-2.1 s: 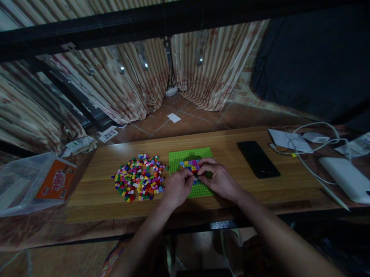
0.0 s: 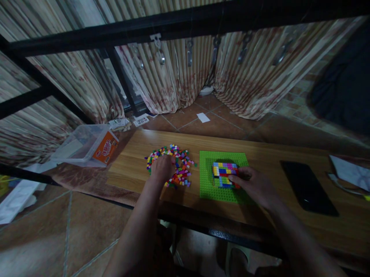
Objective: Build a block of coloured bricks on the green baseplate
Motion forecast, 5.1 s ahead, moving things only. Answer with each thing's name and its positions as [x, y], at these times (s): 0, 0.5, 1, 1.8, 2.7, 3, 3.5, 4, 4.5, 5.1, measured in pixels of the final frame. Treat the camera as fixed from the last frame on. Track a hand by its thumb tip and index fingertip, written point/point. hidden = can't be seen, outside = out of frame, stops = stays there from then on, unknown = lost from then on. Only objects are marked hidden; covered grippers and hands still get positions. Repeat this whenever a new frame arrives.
small dark red brick: hidden hidden hidden hidden [193, 162] [215, 173] [229, 176] [229, 175] hidden hidden
left hand: [172, 166]/[175, 165] [176, 164]/[177, 164] [177, 165]/[177, 164] [173, 163]/[175, 162] [190, 168]/[193, 168] [214, 177]/[217, 177] [230, 180]/[231, 179] [228, 178]/[227, 175] [227, 178]/[226, 172] [207, 165]/[208, 165]
right hand: [229, 176]/[233, 175] [229, 175]/[232, 175] [238, 166]/[235, 174] [235, 170]/[233, 172] [235, 170]/[233, 172] [235, 169]/[232, 171] [235, 170]/[232, 171] [232, 170]/[232, 171] [228, 173]/[232, 173] [229, 174]/[231, 174]

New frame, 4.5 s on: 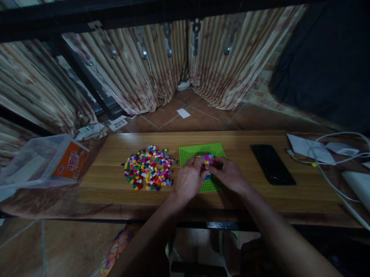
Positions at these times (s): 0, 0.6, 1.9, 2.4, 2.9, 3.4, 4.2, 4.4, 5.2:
left hand: [205, 171]/[203, 165] [186, 162]/[187, 162] [170, 162]/[167, 162] [170, 162]/[169, 162] [169, 162]/[168, 162] [169, 161]/[170, 162] [201, 171]/[203, 173] [203, 170]/[204, 172] [202, 172]/[206, 170]

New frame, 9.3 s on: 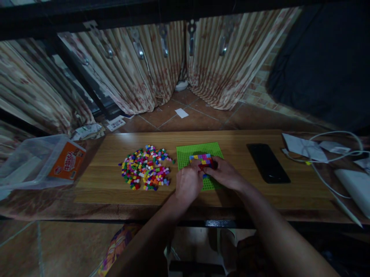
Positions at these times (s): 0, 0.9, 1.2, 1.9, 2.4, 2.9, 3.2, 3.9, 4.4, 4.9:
left hand: [200, 172]/[200, 165] [199, 171]/[201, 165] [199, 171]/[200, 167] [157, 161]/[161, 158] [160, 160]/[161, 158] [160, 159]/[161, 158] [159, 160]/[161, 158] [162, 158]/[167, 155] [163, 155]/[164, 155] [186, 167]/[190, 167]
right hand: [203, 168]/[206, 166] [203, 166]/[206, 165] [201, 167]/[208, 167] [198, 176]/[204, 153] [198, 177]/[202, 154] [198, 177]/[203, 154] [198, 176]/[202, 154] [199, 176]/[203, 154] [199, 176]/[203, 154] [199, 169]/[200, 154]

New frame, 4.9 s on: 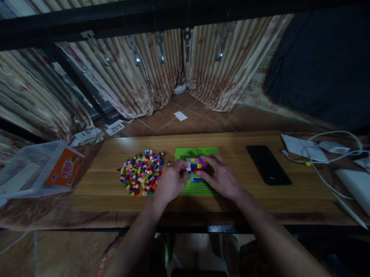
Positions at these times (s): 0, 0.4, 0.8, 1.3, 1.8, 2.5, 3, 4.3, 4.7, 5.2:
left hand: [186, 172]/[190, 171] [190, 174]/[194, 174] [186, 173]/[188, 173] [187, 171]/[188, 171] [189, 171]/[189, 171] [174, 163]/[175, 165] [158, 159]/[156, 159] [163, 178]/[168, 177] [167, 175]/[171, 176] [168, 175]/[173, 177]
right hand: [199, 173]/[199, 158] [194, 171]/[191, 171] [195, 171]/[191, 172] [198, 169]/[198, 160] [195, 169]/[198, 161] [196, 168]/[198, 162] [200, 164]/[200, 161] stops

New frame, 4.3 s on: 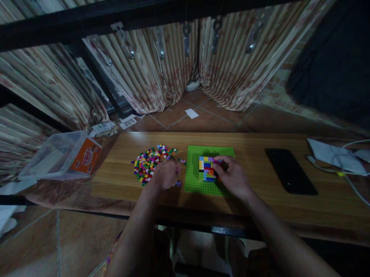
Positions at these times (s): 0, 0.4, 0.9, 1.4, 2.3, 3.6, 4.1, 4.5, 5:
left hand: [175, 173]/[179, 173] [179, 171]/[183, 172] [180, 171]/[185, 173] [189, 171]/[194, 174] [205, 174]/[207, 176] [201, 172]/[206, 168] [194, 168]/[198, 167] [200, 171]/[203, 169] [200, 173]/[201, 169]
right hand: [215, 163]/[213, 161] [215, 164]/[213, 161] [215, 164]/[213, 161] [216, 164]/[213, 161] [215, 164]/[213, 161] [210, 170]/[213, 158] [208, 170]/[213, 158] [207, 170]/[213, 158] [210, 168]/[214, 160]

